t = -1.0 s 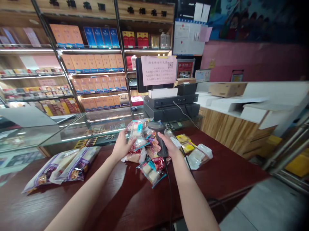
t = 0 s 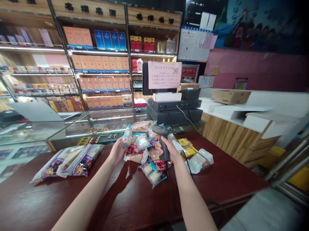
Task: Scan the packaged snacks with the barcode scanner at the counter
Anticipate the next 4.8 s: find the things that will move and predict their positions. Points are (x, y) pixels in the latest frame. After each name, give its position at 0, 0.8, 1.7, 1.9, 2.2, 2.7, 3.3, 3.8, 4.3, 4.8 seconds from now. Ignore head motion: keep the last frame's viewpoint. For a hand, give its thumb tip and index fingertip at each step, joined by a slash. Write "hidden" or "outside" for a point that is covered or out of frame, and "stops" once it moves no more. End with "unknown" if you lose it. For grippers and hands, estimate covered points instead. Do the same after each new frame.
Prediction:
black handheld barcode scanner: (163, 139) (122, 152) (126, 153) (126, 155) (127, 154) (134, 148) (148, 142) (150, 141) (148, 142) (141, 155)
small clear snack packet with teal trim: (127, 136) (95, 144) (102, 147) (103, 149) (93, 148) (80, 153) (78, 157) stops
small clear snack packet with teal trim: (142, 141) (142, 141) (142, 141) (142, 141) (142, 141) (142, 141) (142, 141) (139, 141) (126, 140) (113, 139)
left hand: (122, 141)/(125, 138) (92, 154)/(99, 144) (97, 155)/(103, 149) (98, 155)/(103, 150) (95, 154)/(95, 148) (89, 159)/(91, 155) (126, 156)/(123, 146) (140, 150)/(137, 139) (124, 145)/(123, 138) (112, 145)/(113, 139)
right hand: (161, 136)/(159, 141) (116, 151)/(117, 153) (121, 153)/(121, 157) (121, 155)/(121, 159) (122, 153)/(121, 154) (131, 146)/(134, 154) (147, 138)/(147, 147) (149, 138)/(146, 143) (147, 139)/(143, 142) (136, 146)/(138, 151)

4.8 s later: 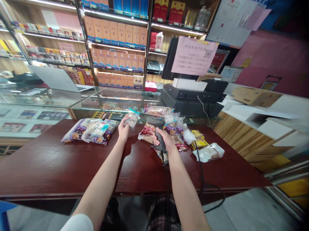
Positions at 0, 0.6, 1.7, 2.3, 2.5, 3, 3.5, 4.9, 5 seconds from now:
black handheld barcode scanner: (160, 137) (159, 137) (164, 129) (170, 127) (170, 128) (169, 129) (167, 129) stops
small clear snack packet with teal trim: (133, 117) (133, 118) (114, 124) (123, 127) (123, 127) (123, 127) (123, 127) hidden hidden
clear pastry packet with red trim: (149, 130) (149, 130) (149, 130) (153, 126) (149, 125) (146, 125) (135, 116) (132, 116) (128, 116)
left hand: (130, 123)/(131, 118) (129, 124)/(131, 118) (126, 127)/(122, 119) (151, 134)/(149, 125) (145, 130)/(144, 124) (142, 131)/(142, 126) (127, 122)/(131, 119) (129, 122)/(127, 119) (129, 124)/(123, 119)
right hand: (156, 128)/(156, 133) (155, 128)/(154, 133) (162, 125)/(161, 133) (170, 123)/(166, 129) (170, 123)/(165, 130) (168, 123)/(164, 128) (167, 125)/(161, 127) (165, 126)/(161, 130) (166, 126)/(161, 130)

